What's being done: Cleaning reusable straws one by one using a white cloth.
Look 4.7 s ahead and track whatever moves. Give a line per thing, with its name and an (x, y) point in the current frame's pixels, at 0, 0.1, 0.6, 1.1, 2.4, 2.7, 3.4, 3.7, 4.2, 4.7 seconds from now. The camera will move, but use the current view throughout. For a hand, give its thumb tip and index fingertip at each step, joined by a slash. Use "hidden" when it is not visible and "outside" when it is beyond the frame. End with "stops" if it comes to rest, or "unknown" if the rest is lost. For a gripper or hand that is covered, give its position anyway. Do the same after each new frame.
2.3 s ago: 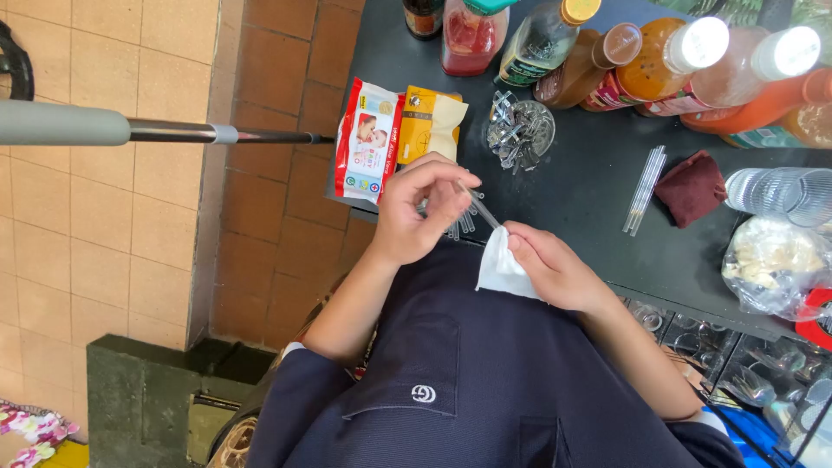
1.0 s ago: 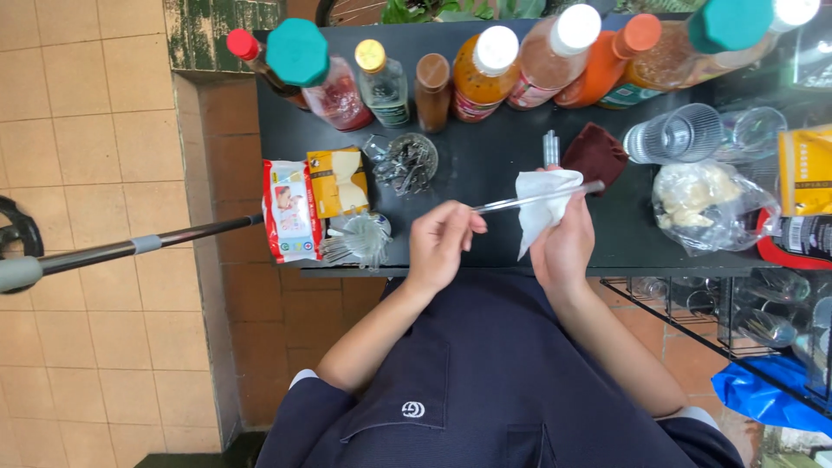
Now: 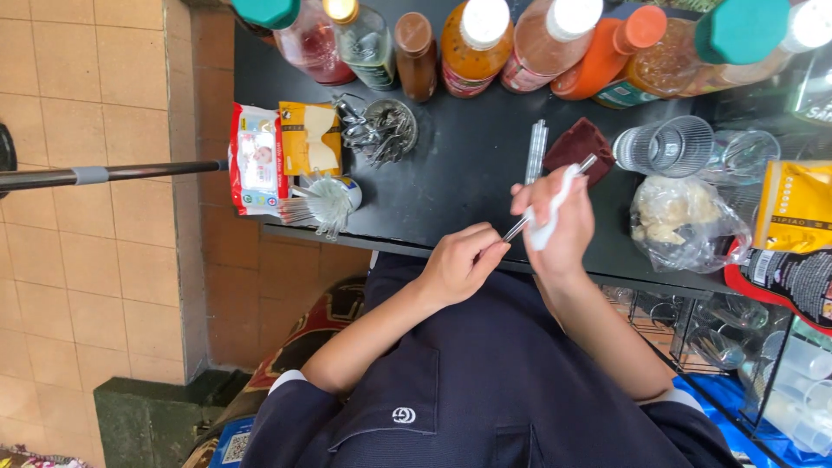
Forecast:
white cloth wipe: (550, 214) (542, 205) (377, 235) (406, 239) (330, 248) (364, 269) (383, 248) (466, 226) (445, 226) (513, 228)
clear glass straw: (546, 202) (524, 208) (412, 196) (395, 215) (355, 218) (392, 251) (420, 227) (438, 238) (496, 202) (550, 202)
left hand: (504, 245)/(494, 250) (485, 249)/(476, 256) (375, 245)/(379, 246) (353, 258)/(357, 270) (332, 270)/(338, 272) (349, 281)/(354, 279) (371, 261)/(383, 270) (387, 258)/(395, 263) (438, 248)/(448, 241) (490, 252)/(496, 244)
right hand: (583, 176)/(553, 193) (578, 170)/(546, 185) (368, 232)/(371, 205) (434, 225)/(409, 196) (338, 260)/(352, 235) (403, 243)/(386, 248) (394, 238)/(379, 234) (496, 211)/(483, 191) (453, 224)/(428, 214) (532, 211)/(499, 220)

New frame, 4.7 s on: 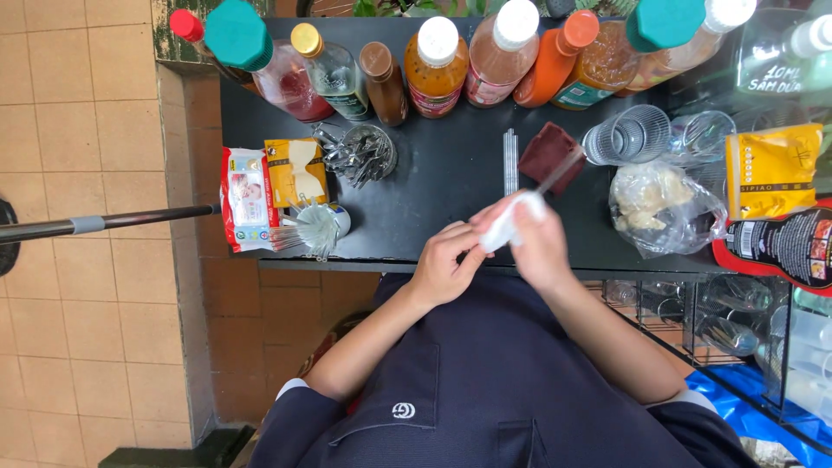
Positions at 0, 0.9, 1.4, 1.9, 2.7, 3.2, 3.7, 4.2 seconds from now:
white cloth wipe: (508, 221) (488, 212) (506, 197) (503, 229) (521, 194) (486, 229) (495, 262) (505, 256)
clear glass straw: (539, 191) (526, 168) (533, 161) (485, 180) (478, 224) (486, 208) (482, 213) hidden
left hand: (491, 249)/(495, 241) (484, 226)/(485, 227) (489, 224)/(493, 217) (452, 179)/(458, 150) (445, 195)/(439, 182) (481, 212)/(476, 199) (474, 204)/(475, 184) (497, 224)/(500, 213)
right hand: (523, 202)/(494, 217) (495, 200)/(471, 210) (519, 176)/(490, 190) (498, 214)/(487, 234) (537, 176)/(507, 168) (503, 208)/(494, 188) (498, 228)/(481, 242) (500, 228)/(490, 246)

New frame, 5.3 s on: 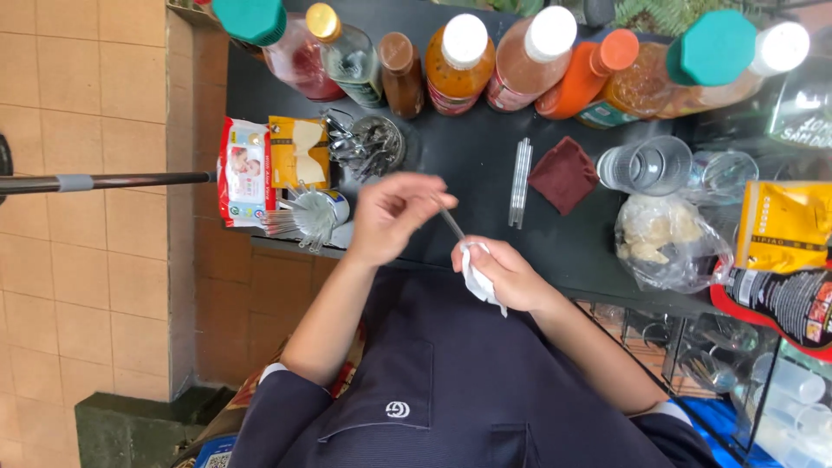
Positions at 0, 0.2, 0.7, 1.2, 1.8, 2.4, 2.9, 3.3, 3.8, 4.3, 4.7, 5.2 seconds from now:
white cloth wipe: (480, 279) (482, 272) (455, 280) (392, 304) (373, 333) (397, 281) (385, 296) (405, 270) (387, 269) (375, 268) (399, 283) (383, 280)
clear glass straw: (454, 226) (447, 231) (432, 244) (353, 279) (320, 313) (336, 278) (354, 269) (368, 251) (360, 253) (366, 253) (371, 253) (342, 248)
left hand: (428, 198)/(433, 175) (469, 236)/(479, 225) (413, 232)/(422, 220) (319, 284)/(317, 275) (286, 310)/(292, 300) (303, 286)/(309, 276) (314, 250)/(323, 236) (337, 241)/(333, 230) (337, 240)/(346, 238) (353, 243)/(358, 238) (346, 234)/(353, 222) (308, 220)/(307, 213)
right hand: (473, 247)/(460, 269) (483, 239)/(466, 258) (446, 254)/(433, 272) (377, 283)/(372, 291) (351, 304)/(366, 328) (390, 268)/(381, 278) (386, 283)/(383, 303) (397, 272)/(393, 272) (382, 263)/(373, 275) (365, 266)/(364, 275) (393, 276)/(387, 292) (375, 271)/(371, 290)

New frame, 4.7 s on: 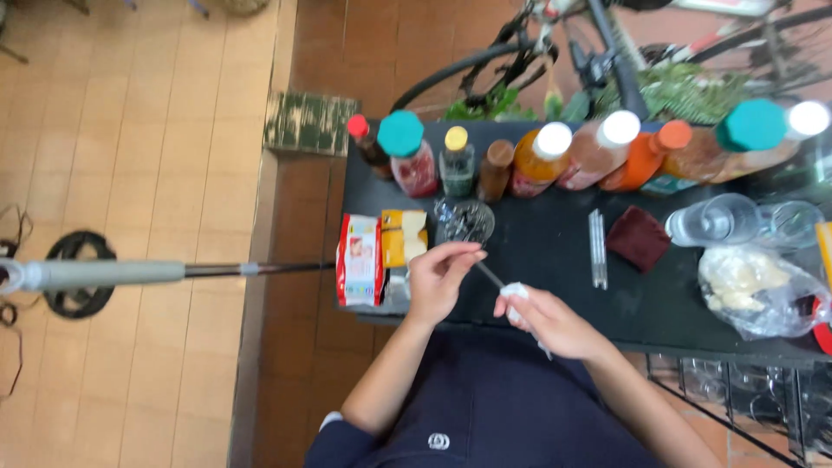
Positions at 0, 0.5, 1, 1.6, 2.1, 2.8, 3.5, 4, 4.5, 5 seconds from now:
white cloth wipe: (516, 304) (504, 300) (502, 305) (527, 287) (554, 274) (525, 259) (599, 240) (598, 235) (543, 292) (628, 309)
clear glass straw: (491, 276) (468, 272) (472, 270) (477, 267) (504, 228) (542, 226) (555, 272) (557, 267) (538, 269) (588, 238)
left hand: (472, 256)/(477, 247) (440, 245)/(438, 239) (485, 289)/(479, 284) (433, 253)/(430, 258) (453, 264)/(457, 260) (511, 283)/(522, 268) (521, 300)/(530, 286) (525, 296)/(534, 279) (532, 267)/(537, 253) (607, 227)/(607, 229)
right hand: (512, 296)/(502, 316) (499, 290)/(490, 313) (498, 297)/(488, 318) (527, 265)/(501, 276) (558, 252)/(545, 256) (549, 274)/(526, 245) (588, 234)/(581, 234) (586, 229)/(579, 235) (541, 288)/(533, 294) (633, 304)/(627, 313)

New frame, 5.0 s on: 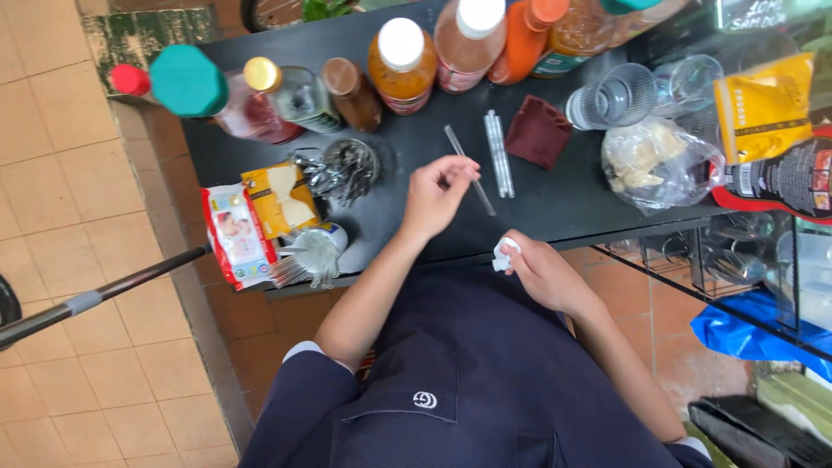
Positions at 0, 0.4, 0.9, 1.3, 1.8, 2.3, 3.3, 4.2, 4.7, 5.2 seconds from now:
white cloth wipe: (504, 254) (536, 248) (475, 238) (365, 261) (322, 280) (350, 248) (354, 241) (326, 304) (293, 327) (299, 327)
clear glass straw: hidden hidden hidden hidden hidden hidden (186, 298) (260, 291) (252, 305) (257, 296)
left hand: (471, 168)/(475, 168) (485, 163)/(471, 147) (470, 255)/(458, 214) (337, 262)/(340, 255) (292, 273)/(295, 270) (277, 290)/(282, 276) (172, 301)/(168, 295) (216, 300)/(227, 288) (249, 311)/(247, 300) (245, 310)/(241, 297)
right hand: (507, 248)/(506, 256) (541, 236)/(529, 241) (479, 221)/(461, 224) (378, 236)/(378, 240) (346, 258)/(347, 260) (365, 220)/(349, 217) (374, 235)/(354, 227) (315, 311)/(311, 304) (285, 324)/(279, 312) (285, 328)/(271, 315)

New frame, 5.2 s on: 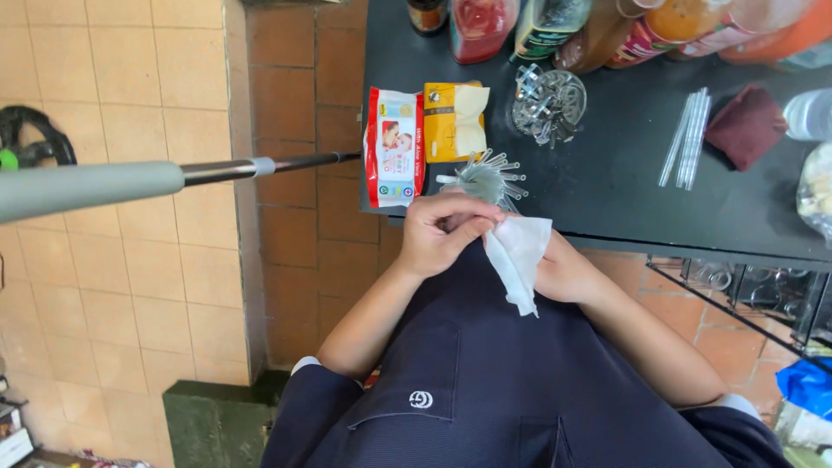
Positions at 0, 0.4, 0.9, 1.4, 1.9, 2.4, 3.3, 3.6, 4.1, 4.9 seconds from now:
white cloth wipe: (519, 257) (575, 260) (618, 255) (624, 242) (645, 222) (678, 195) (674, 189) (723, 168) (768, 153) (670, 175)
clear glass straw: (506, 210) (523, 202) (584, 202) (582, 179) (580, 156) (736, 151) (705, 154) (734, 159) (715, 172) (730, 135)
left hand: (484, 221)/(488, 206) (484, 174)/(483, 164) (571, 176)/(573, 172) (617, 206)/(616, 192) (495, 150)/(493, 137) (637, 195)/(624, 187) (642, 222)/(653, 203) (652, 216)/(669, 201) (650, 212)/(658, 191) (640, 197)/(632, 200)
right hand: (500, 254)/(485, 236) (556, 248)/(549, 246) (598, 236)/(587, 244) (610, 230)/(597, 221) (637, 203)/(616, 200) (700, 161)/(682, 124) (703, 175)/(649, 177) (738, 148)/(697, 159) (814, 127)/(772, 146) (682, 162)/(637, 160)

